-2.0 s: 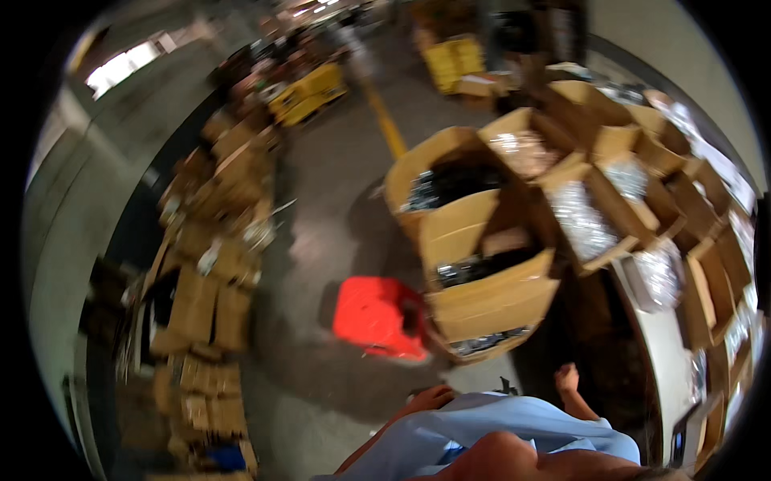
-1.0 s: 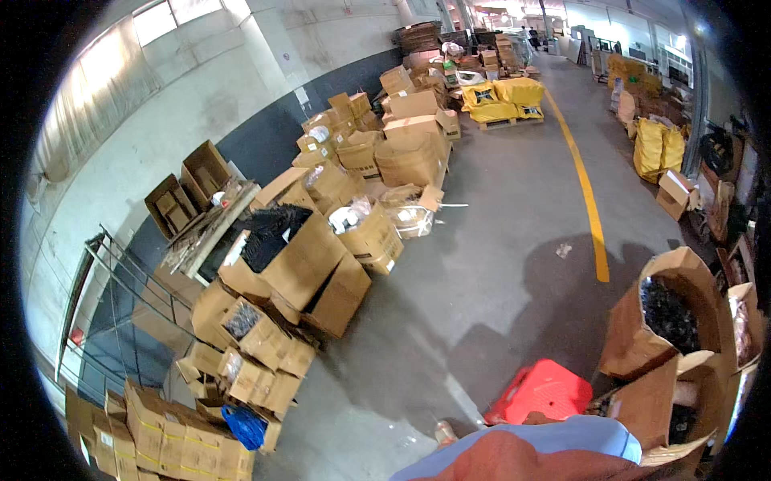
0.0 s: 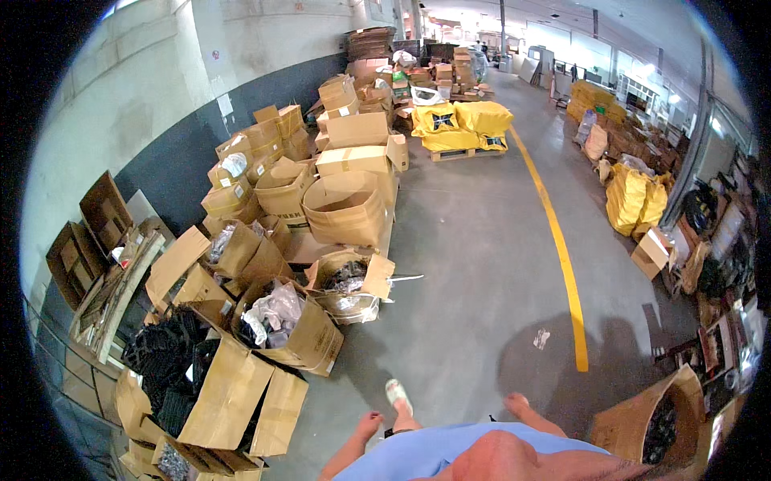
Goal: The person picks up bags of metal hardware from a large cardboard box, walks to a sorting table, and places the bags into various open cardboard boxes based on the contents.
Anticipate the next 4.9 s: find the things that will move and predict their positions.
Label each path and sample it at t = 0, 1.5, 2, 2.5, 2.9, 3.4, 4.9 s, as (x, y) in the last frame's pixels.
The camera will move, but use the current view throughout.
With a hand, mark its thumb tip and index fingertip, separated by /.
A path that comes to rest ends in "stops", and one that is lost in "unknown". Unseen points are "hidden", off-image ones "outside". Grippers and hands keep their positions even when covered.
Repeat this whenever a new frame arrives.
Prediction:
large cardboard box with flaps: (358, 154) (358, 154) (354, 154) (350, 143) (351, 173) (350, 177) (342, 169)
bunch of clear bags of silver hardware: hidden hidden hidden hidden hidden (367, 188) (357, 150)
left hand: (382, 418)/(379, 418) (371, 244)/(368, 247) (370, 172)/(367, 176) (363, 131)/(358, 133) (357, 171)/(346, 177) (349, 173)/(338, 174) (359, 144)/(354, 158)
right hand: (504, 406)/(507, 404) (419, 198)/(420, 201) (378, 154)/(382, 154) (377, 149)/(371, 155) (371, 167)/(370, 171) (367, 183)/(375, 187) (357, 147)/(357, 153)

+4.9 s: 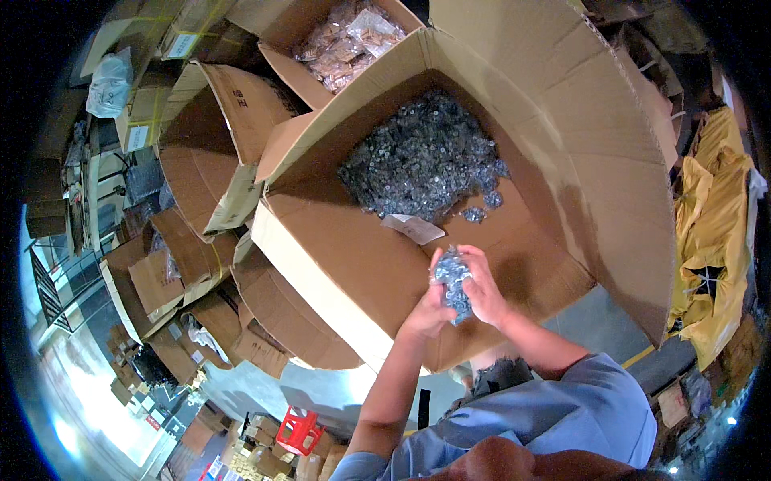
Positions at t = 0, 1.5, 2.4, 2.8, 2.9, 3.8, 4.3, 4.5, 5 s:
bunch of clear bags of silver hardware: (453, 281) (439, 283) (378, 442) (340, 471) (330, 470) (316, 467) (260, 454) stops
small clear bag of silver hardware: (473, 214) (469, 237) (394, 309) (312, 397) (298, 401) (269, 444) (239, 428) (234, 437) (237, 443)
left hand: (458, 310)/(439, 251) (415, 272)/(445, 274) (365, 441)/(377, 434) (333, 474)/(332, 467) (326, 474)/(323, 466) (318, 470)/(313, 465) (261, 457)/(258, 452) (264, 459)/(260, 454) (265, 462)/(261, 458)
right hand: (466, 276)/(459, 257) (472, 232)/(473, 227) (390, 308)/(380, 309) (306, 401)/(304, 398) (292, 404)/(291, 402) (264, 445)/(266, 444) (234, 428)/(236, 428) (231, 436)/(231, 436) (236, 443)/(235, 443)

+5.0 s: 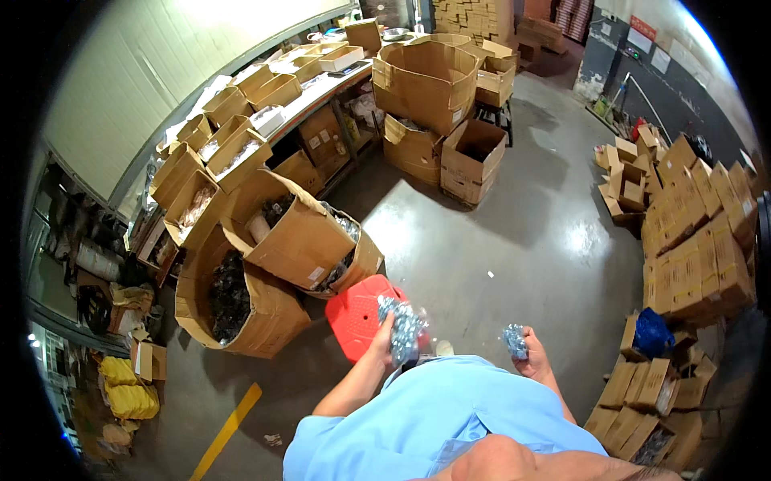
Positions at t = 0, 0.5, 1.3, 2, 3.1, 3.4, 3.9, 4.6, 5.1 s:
bunch of clear bags of silver hardware: (405, 327) (439, 192) (325, 135) (279, 92) (260, 103) stops
small clear bag of silver hardware: (516, 342) (516, 200) (366, 108) (303, 77) (278, 94) stops
left hand: (393, 312)/(416, 316) (427, 182)/(442, 185) (315, 136)/(326, 134) (272, 93)/(280, 92) (245, 168)/(242, 172) (240, 170)/(242, 173) (204, 183)/(206, 183) (182, 204)/(181, 207) (180, 190)/(179, 191)
right hand: (519, 335)/(523, 333) (520, 198)/(521, 196) (370, 110)/(368, 107) (307, 77)/(307, 76) (279, 94)/(281, 94) (279, 94)/(280, 94) (257, 105)/(256, 105) (235, 137)/(233, 135) (243, 133)/(238, 132)

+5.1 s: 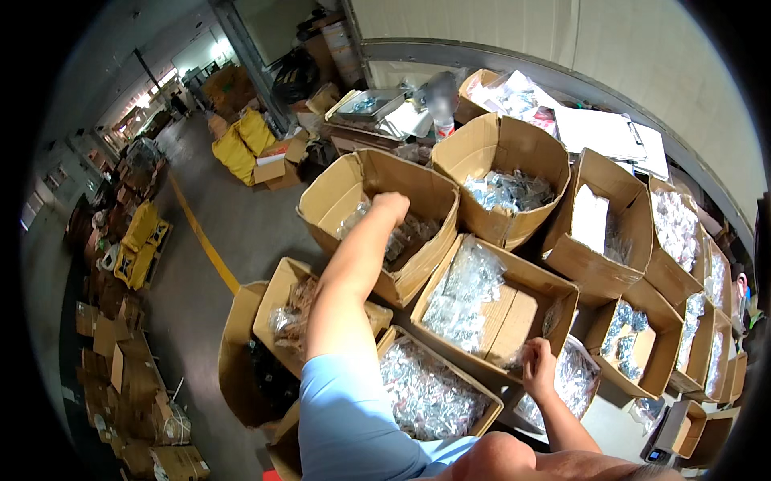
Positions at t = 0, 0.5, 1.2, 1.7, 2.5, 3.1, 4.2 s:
small clear bag of screws: hidden hidden hidden (611, 423) (678, 427) stops
small clear bag of copper-colored parts: hidden hidden hidden (607, 435) hidden hidden (687, 424)
small clear bag of metal fittings: (513, 358) (512, 361) (529, 349) (670, 409) hidden hidden hidden
left hand: (391, 219)/(393, 213) (390, 247)/(390, 247) (392, 208)/(394, 194) (637, 402)/(636, 401) (694, 417)/(699, 401) (520, 178)/(513, 169) (472, 189)/(468, 183)
right hand: (529, 355)/(530, 344) (531, 363)/(531, 352) (537, 346)/(537, 334) (678, 415)/(677, 414) (679, 442)/(676, 445) (670, 408)/(670, 413) (626, 423)/(629, 424)

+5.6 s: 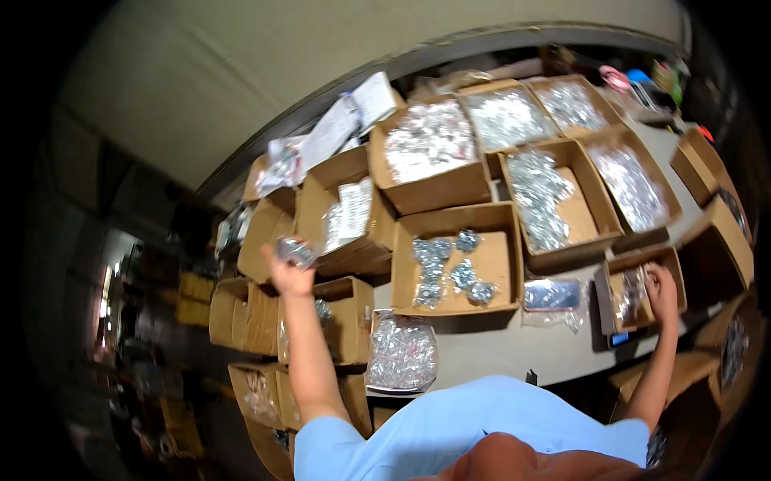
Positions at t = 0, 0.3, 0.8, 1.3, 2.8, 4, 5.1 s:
small clear bag of silver hardware: (481, 292) (481, 292) (481, 292) (485, 297) hidden (657, 296) (657, 296)
small clear bag of metal fasteners: (294, 251) (327, 229) (324, 226) (321, 224) (427, 181) (640, 284) (640, 284)
left hand: (263, 248)/(282, 241) (331, 215)/(329, 219) (352, 255)/(348, 251) (320, 229)/(316, 226) (411, 149)/(423, 158) (514, 326)/(507, 313) (582, 306)/(585, 299)
right hand: (650, 280)/(651, 268) (629, 295)/(629, 286) (530, 289)/(529, 277) (489, 299)/(492, 278) (460, 276)/(461, 271) (645, 316)/(650, 309) (628, 323)/(630, 319)

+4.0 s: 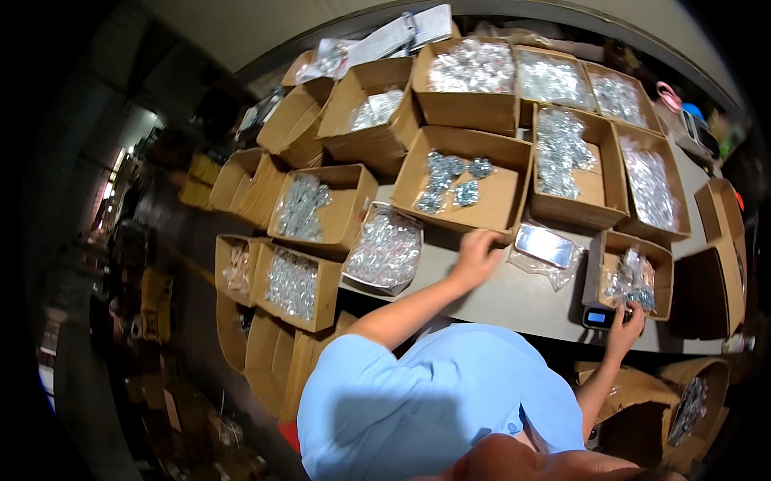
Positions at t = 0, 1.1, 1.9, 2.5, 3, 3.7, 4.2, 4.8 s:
small clear bag of silver screws: hidden hidden (523, 163) (544, 149) (541, 126) (536, 98) (589, 271) (599, 276)
small clear bag of shiny metal parts: hidden hidden hidden (652, 234) (648, 145) (627, 129) (623, 239) (621, 271)
left hand: (499, 253)/(496, 238) (570, 257)/(574, 252) (534, 140)/(531, 147) (552, 118)/(556, 124) (550, 95)/(545, 87) (555, 82)/(552, 85) (625, 248)/(620, 245) (503, 284)/(501, 268)
right hand: (624, 308)/(631, 305) (608, 298)/(611, 296) (660, 214)/(659, 214) (662, 227)/(663, 226) (652, 136)/(655, 133) (635, 122)/(632, 120) (644, 211)/(638, 209) (652, 305)/(658, 298)

